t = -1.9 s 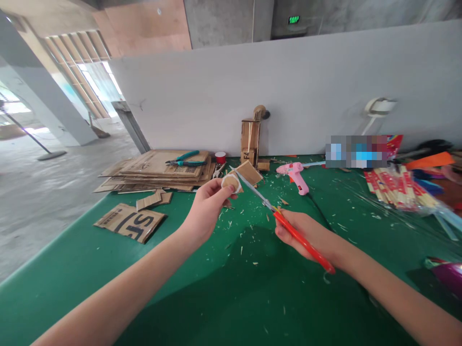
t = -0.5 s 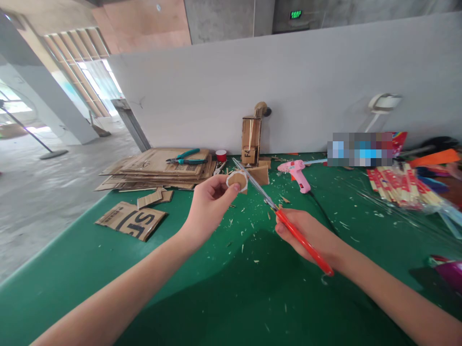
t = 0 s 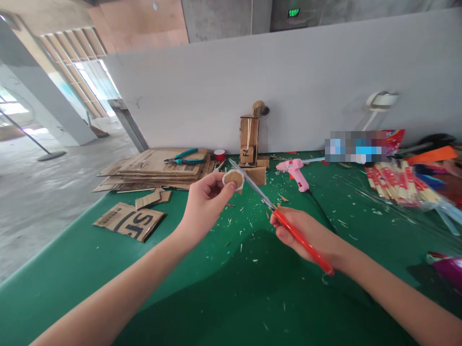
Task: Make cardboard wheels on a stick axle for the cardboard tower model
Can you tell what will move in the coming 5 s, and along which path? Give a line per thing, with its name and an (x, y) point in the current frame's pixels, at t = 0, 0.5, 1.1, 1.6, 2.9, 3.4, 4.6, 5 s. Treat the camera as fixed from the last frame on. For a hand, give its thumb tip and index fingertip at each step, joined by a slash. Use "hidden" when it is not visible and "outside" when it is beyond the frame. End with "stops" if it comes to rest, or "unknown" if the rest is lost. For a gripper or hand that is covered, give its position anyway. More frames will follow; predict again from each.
small cardboard offcut: (256, 176) (258, 175) (258, 177) hidden (256, 204) stops
right hand: (270, 228)/(276, 232) (271, 229)/(279, 233) (268, 228)/(284, 236) (267, 224)/(292, 235) (268, 233)/(272, 232) (266, 226)/(287, 235) (265, 229)/(275, 229) (267, 229)/(272, 227)

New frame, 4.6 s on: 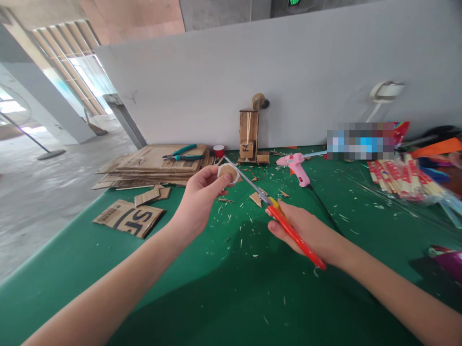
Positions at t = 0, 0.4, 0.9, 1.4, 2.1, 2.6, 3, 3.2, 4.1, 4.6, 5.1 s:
left hand: (233, 176)/(230, 176) (236, 179)/(234, 179) (239, 181)/(238, 180) (238, 179)/(239, 180) (238, 180)/(241, 179) (231, 175)/(226, 177) (225, 172)/(220, 174) (230, 175)/(224, 180) (235, 179)/(231, 185) (228, 177)/(229, 179) (233, 177)/(232, 181)
right hand: (265, 224)/(275, 224) (267, 224)/(272, 223) (267, 223)/(271, 221) (267, 222)/(273, 223) (266, 219)/(287, 228) (267, 220)/(274, 224) (264, 223)/(270, 222) (263, 226)/(270, 224) (263, 221)/(287, 230) (269, 217)/(278, 230) (266, 223)/(277, 229)

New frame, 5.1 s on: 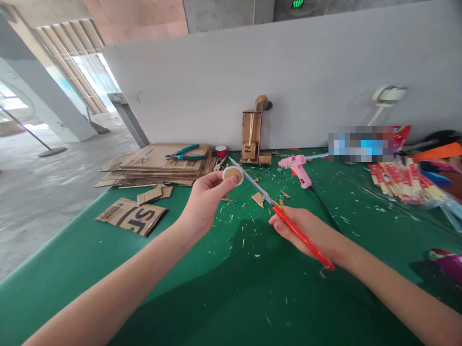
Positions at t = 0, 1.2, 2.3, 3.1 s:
round cardboard disc: (232, 176) (231, 178) (230, 176) (221, 168)
red and yellow scissors: (275, 206) (275, 205) (274, 207) (278, 197)
left hand: (239, 177)/(237, 181) (237, 179)/(237, 180) (236, 178)/(238, 179) (226, 170)/(226, 174)
right hand: (270, 223)/(280, 229) (266, 221)/(288, 234) (268, 224)/(274, 231) (269, 209)/(289, 225)

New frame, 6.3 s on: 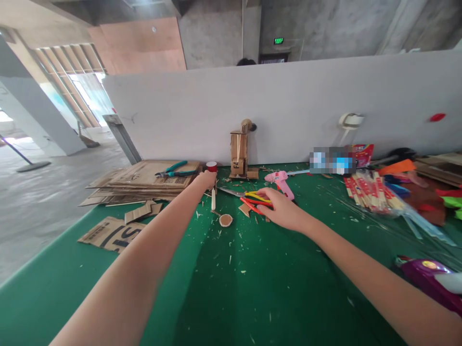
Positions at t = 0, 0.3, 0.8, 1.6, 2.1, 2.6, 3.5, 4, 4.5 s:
round cardboard disc: (226, 220) (226, 220) (226, 220) (228, 221) (229, 222) (225, 202) (231, 194) (233, 194) (232, 198)
metal hole punch: (214, 181) (214, 181) (214, 174) (255, 207) (271, 188) (258, 207) (256, 205) (251, 209) (248, 214)
left hand: (219, 182)/(217, 177) (218, 184)/(217, 179) (208, 168)/(213, 159) (259, 212)/(255, 209) (227, 225)/(225, 223) (228, 209)/(228, 201) (238, 202)/(236, 185) (239, 201)/(237, 187) (235, 206)/(238, 193)
right hand: (258, 205)/(254, 195) (258, 209)/(253, 200) (253, 212)/(248, 198) (261, 188)/(248, 189) (260, 189)/(261, 203) (252, 209)/(273, 215) (243, 213)/(262, 224) (240, 222)/(257, 235) (239, 224)/(256, 236)

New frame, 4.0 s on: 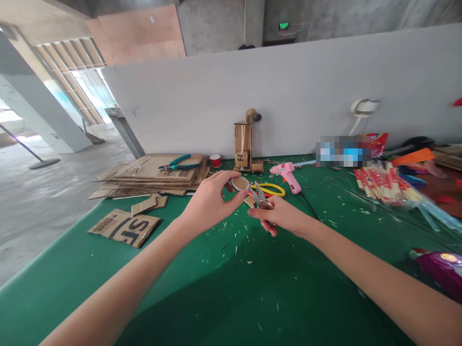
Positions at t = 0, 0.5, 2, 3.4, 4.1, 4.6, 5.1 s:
round cardboard disc: (240, 184) (238, 187) (235, 193) (234, 196) stops
metal hole punch: (261, 197) (256, 202) (252, 209) (253, 209) (254, 206) (252, 208) (252, 210)
left hand: (245, 191)/(243, 177) (241, 196)/(244, 183) (236, 201)/(239, 189) (234, 205)/(240, 191) (244, 198)/(244, 192) (243, 200)/(242, 195) (238, 204)/(240, 194)
right hand: (246, 212)/(265, 226) (245, 215)/(263, 227) (246, 222)/(261, 230) stops

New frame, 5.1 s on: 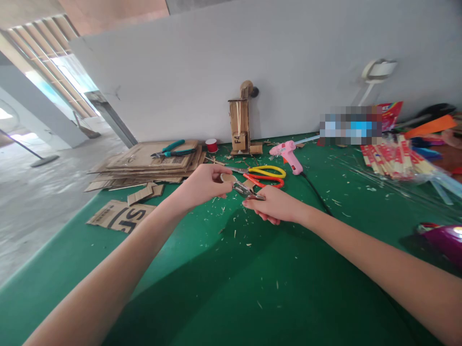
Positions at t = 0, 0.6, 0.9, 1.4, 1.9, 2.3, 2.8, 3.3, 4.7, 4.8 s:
round cardboard disc: (228, 180) (229, 181) (229, 181) (230, 184) (231, 185) (234, 188) (239, 187) (240, 189) (242, 181) (242, 183)
metal hole punch: (248, 192) (248, 193) (247, 191) (248, 194) (249, 194) (250, 194) (253, 192) (253, 193) (255, 178) (254, 180)
left hand: (232, 186)/(235, 176) (235, 188)/(238, 180) (237, 189)/(236, 179) (235, 195)/(237, 181) (236, 197)/(239, 179) (238, 200)/(241, 183) (240, 196)/(240, 185) (241, 199)/(243, 186) (246, 194)/(243, 170) (245, 192)/(244, 173)
right hand: (243, 202)/(262, 214) (244, 202)/(258, 214) (245, 202)/(258, 214) (244, 203)/(257, 214) (246, 202)/(263, 206) (249, 202)/(263, 206) (253, 197)/(264, 202) (255, 196)/(267, 199) (256, 183)/(265, 174) (256, 183)/(262, 171)

